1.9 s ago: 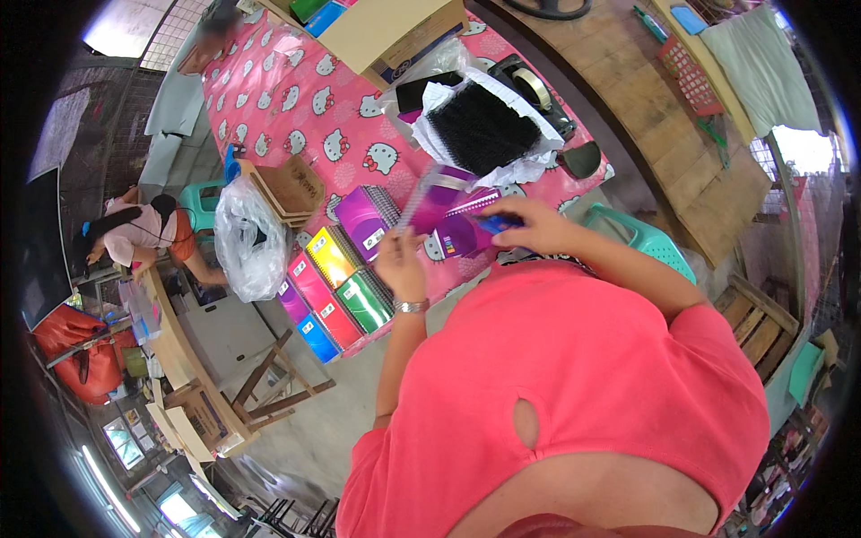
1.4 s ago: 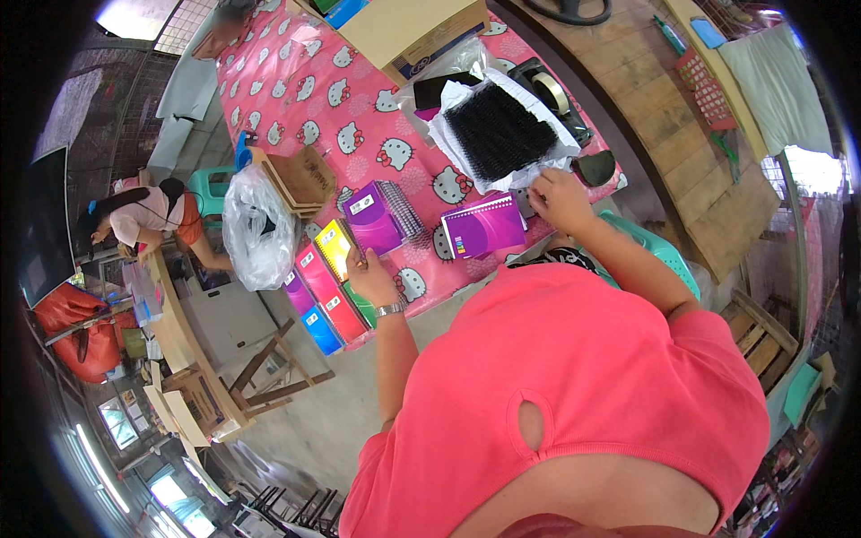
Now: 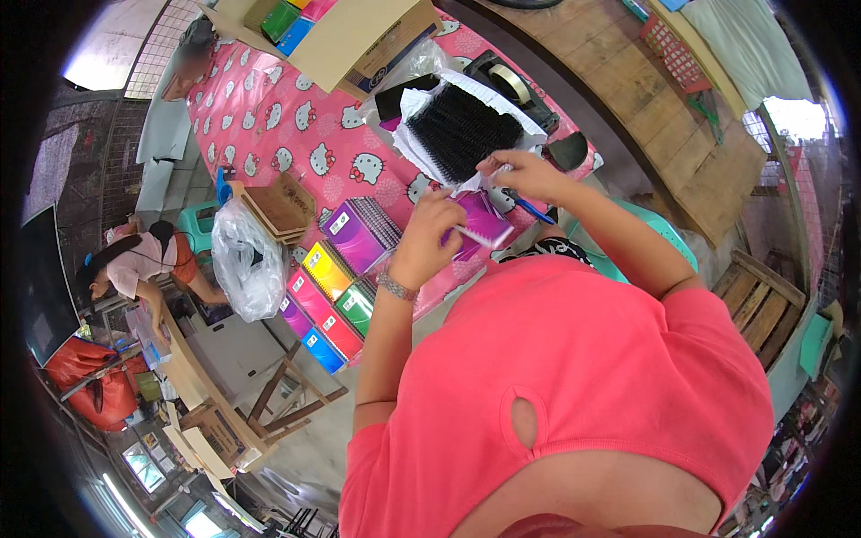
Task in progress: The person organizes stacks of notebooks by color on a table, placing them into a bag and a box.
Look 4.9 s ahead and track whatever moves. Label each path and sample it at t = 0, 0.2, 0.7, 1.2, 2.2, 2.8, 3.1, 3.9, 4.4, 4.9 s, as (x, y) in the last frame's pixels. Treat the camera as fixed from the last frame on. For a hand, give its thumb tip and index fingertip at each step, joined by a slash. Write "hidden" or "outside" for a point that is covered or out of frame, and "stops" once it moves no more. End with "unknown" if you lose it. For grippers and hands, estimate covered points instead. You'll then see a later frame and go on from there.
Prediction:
purple spiral notebook: (474, 229) (466, 229) (463, 223) (463, 232) (460, 233) (456, 229) (456, 233) (465, 235) stops
dark green rubber pad: (566, 151) (566, 151) (566, 151) (566, 151) (566, 151) (558, 153) (538, 146) (486, 208) (474, 210) (458, 208)
black spiral coil: (475, 182) (471, 187) (484, 197) (487, 217) (484, 223) (468, 224) (468, 224) (475, 224) (471, 222) (465, 220)
left hand: (455, 229)/(459, 219) (456, 232)/(469, 226) (453, 227)/(450, 208) (463, 230)/(463, 215) (476, 230)/(472, 217) (476, 231)/(470, 217) (466, 233)/(454, 219) (472, 231)/(457, 216) (465, 230)/(448, 217) (444, 230)/(434, 218)
right hand: (492, 179)/(480, 171) (469, 202)/(453, 184) (482, 215)/(479, 182) (498, 216)/(482, 208) (495, 230)/(486, 210) (562, 166)/(567, 147) (541, 167)/(531, 142) (509, 214)/(481, 208) (499, 214)/(473, 208) (482, 214)/(459, 212)

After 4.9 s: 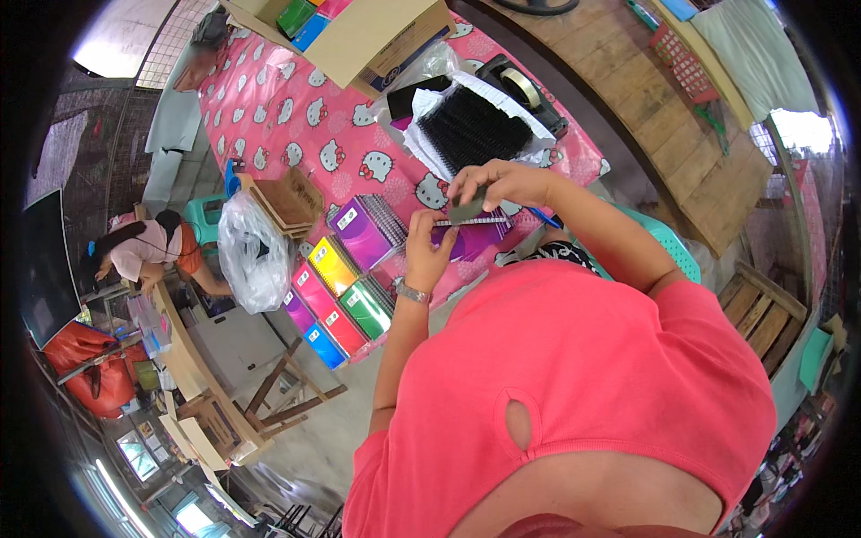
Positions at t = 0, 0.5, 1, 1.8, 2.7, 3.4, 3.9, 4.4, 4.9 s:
purple spiral notebook: (470, 235) (457, 215) (458, 203) (457, 201) (360, 231) stops
blue-handled pliers: (538, 213) (538, 213) (532, 205) (455, 243) (537, 210) (543, 198) stops
dark green rubber pad: (467, 207) (582, 131) (579, 166) stops
black spiral coil: (472, 221) (450, 208) (452, 196) (449, 197) (377, 225) stops
left hand: (452, 229)/(442, 217) (435, 229)/(431, 220) (431, 232)/(423, 222) (433, 236)/(430, 223) (363, 229)/(341, 213) (443, 223)/(434, 213) (470, 249)/(439, 219) (469, 267)/(451, 231) (481, 267)/(452, 230)
right hand: (490, 213)/(467, 211) (571, 144)/(581, 129) (538, 214)/(540, 188) (473, 261)/(456, 228) (511, 180)/(511, 169) (447, 154)/(451, 141) (497, 216)/(507, 205) (507, 211)/(506, 197) (508, 206)/(509, 191)

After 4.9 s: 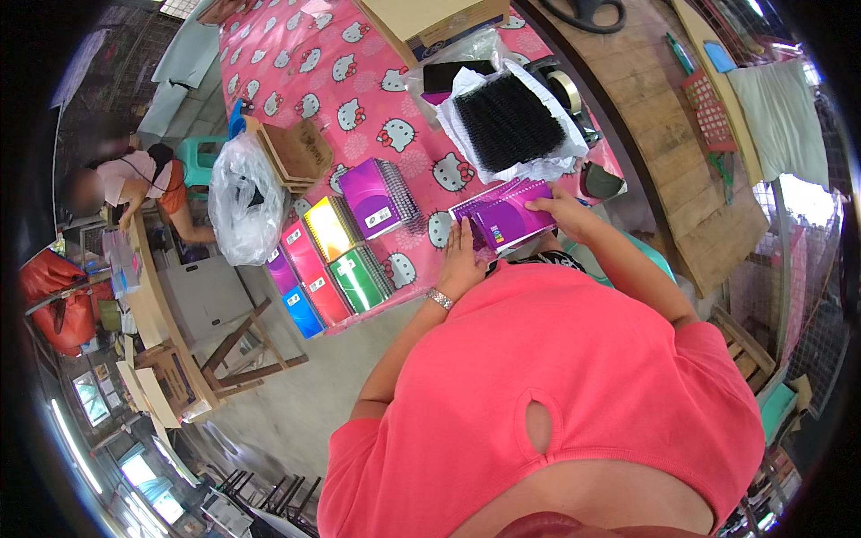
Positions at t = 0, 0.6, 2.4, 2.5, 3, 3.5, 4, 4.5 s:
stack of unbound purple notebooks: (509, 217) (518, 216) (497, 214) (498, 207) (489, 225) stops
left hand: (483, 258)/(462, 215) (497, 261)/(479, 219) (508, 230)/(482, 190) (508, 232)/(486, 192) (480, 239)/(481, 204) (484, 227)/(482, 193) (488, 227)/(484, 206) (490, 223)/(481, 209)
right hand: (527, 203)/(527, 189) (540, 202)/(537, 189) (506, 223)/(499, 199) (507, 224)/(496, 201) (535, 149)/(530, 130) (516, 118)/(521, 98) stops

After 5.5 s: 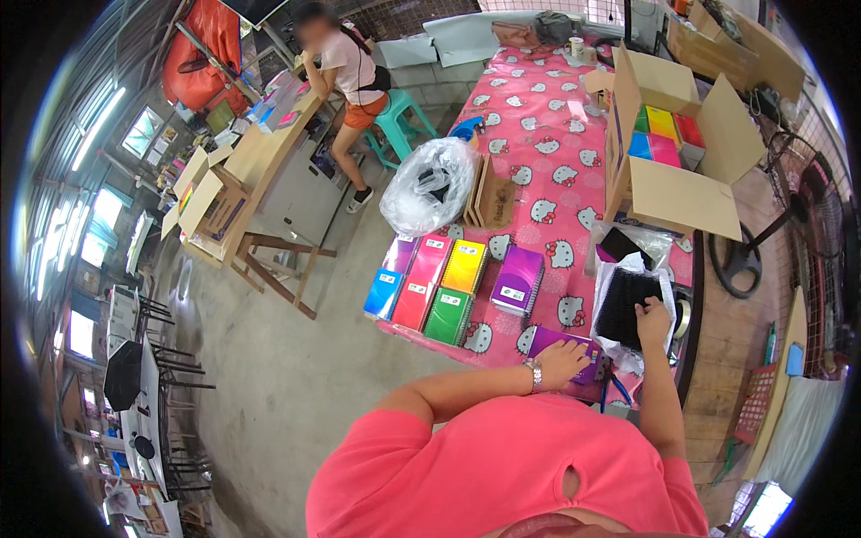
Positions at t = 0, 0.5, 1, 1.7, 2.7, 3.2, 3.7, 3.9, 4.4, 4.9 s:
black spiral coil: hidden hidden hidden (600, 370) (602, 360) (599, 361) (600, 362) (600, 363) (603, 363) (592, 355)
left hand: (569, 378)/(586, 360) (558, 381)/(579, 364) (568, 377)/(579, 365) (588, 358)/(594, 347) (586, 361)/(592, 353) (587, 362)/(589, 354) (591, 363)/(593, 353) (591, 364)/(593, 353) (585, 364)/(596, 354) (580, 363)/(583, 353)
right hand: (638, 309)/(647, 301) (641, 307)/(648, 302) (656, 298)/(656, 291) (593, 394)/(600, 358) (610, 367)/(611, 349) (597, 369)/(598, 354) (595, 372)/(601, 366) (597, 371)/(603, 363) (602, 369)/(604, 356) (595, 364)/(599, 350)

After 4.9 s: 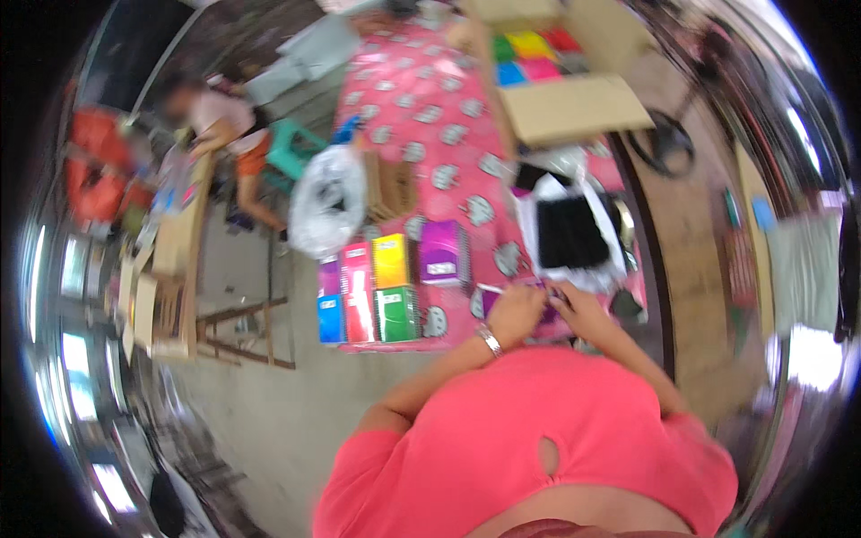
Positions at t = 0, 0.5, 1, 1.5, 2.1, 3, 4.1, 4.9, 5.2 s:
purple spiral notebook: (515, 305) (508, 304) (524, 304) (523, 308) (524, 308) (531, 306) (529, 287) (534, 283) (531, 280)
blue-handled pliers: (579, 318) (579, 318) (579, 318) (579, 318) (579, 318) (579, 318) (579, 318) (533, 318) (524, 318)
dark green rubber pad: (624, 305) (623, 301) (589, 298) (564, 299) (563, 295) (541, 286) (623, 296) (633, 295) (633, 295)
black spiral coil: (546, 295) (525, 303) (544, 310) (543, 306) (542, 307) (535, 301) (528, 281) stops
left hand: (539, 307)/(537, 297) (533, 313)/(534, 303) (539, 315)/(538, 304) (539, 314)/(534, 298) (539, 315)/(533, 299) (518, 306)/(511, 290) (505, 297)/(502, 287) stops
right hand: (553, 303)/(552, 287) (622, 297)/(636, 295) (600, 304)/(581, 287) (571, 309)/(553, 294) (579, 306)/(555, 293) (549, 297)/(534, 281) (617, 307)/(634, 284) (537, 331)/(544, 299) (522, 330)/(524, 308)

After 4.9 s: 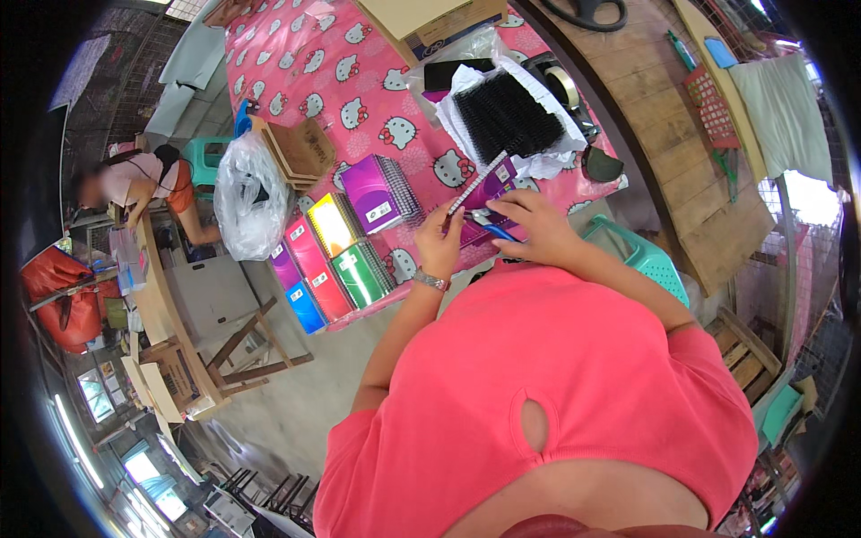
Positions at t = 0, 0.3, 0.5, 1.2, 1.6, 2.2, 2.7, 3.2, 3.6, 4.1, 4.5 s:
purple spiral notebook: (486, 186) (480, 184) (450, 183) (368, 196) stops
purple spiral notebook: (484, 223) (484, 223) (484, 223) (484, 223) (484, 223) (473, 202) (481, 214) (479, 215) (485, 213) (489, 213) (482, 217)
blue-handled pliers: (494, 227) (483, 230) (499, 218) (558, 191) stops
dark green rubber pad: (601, 165) (601, 165) (601, 165) (601, 165) (601, 165) (601, 165) (601, 165) (601, 165) (601, 165) (595, 160) (559, 171)
black spiral coil: (478, 182) (475, 181) (437, 181) (387, 187) stops
black spiral coil: hidden hidden hidden hidden (504, 118) (524, 184) (504, 203) (503, 202) (509, 202) (494, 217) (488, 218)
left hand: (458, 211)/(454, 201) (456, 212)/(452, 200) (429, 216)/(426, 206) (367, 224)/(350, 221) (375, 219)/(350, 216) (482, 228)/(485, 210) (488, 214)/(484, 203) (491, 214)/(487, 202) (502, 214)/(497, 199) (498, 223)/(495, 210) (483, 223)/(472, 213)
right hand: (506, 238)/(500, 201) (489, 244)/(483, 217) (499, 231)/(490, 209) (516, 138)/(522, 129) (503, 116)/(514, 111) (525, 189)/(514, 165) (518, 206)/(508, 195) (512, 207)/(499, 198) (518, 211)/(510, 190) (587, 165)/(602, 160) (557, 193)/(548, 171)

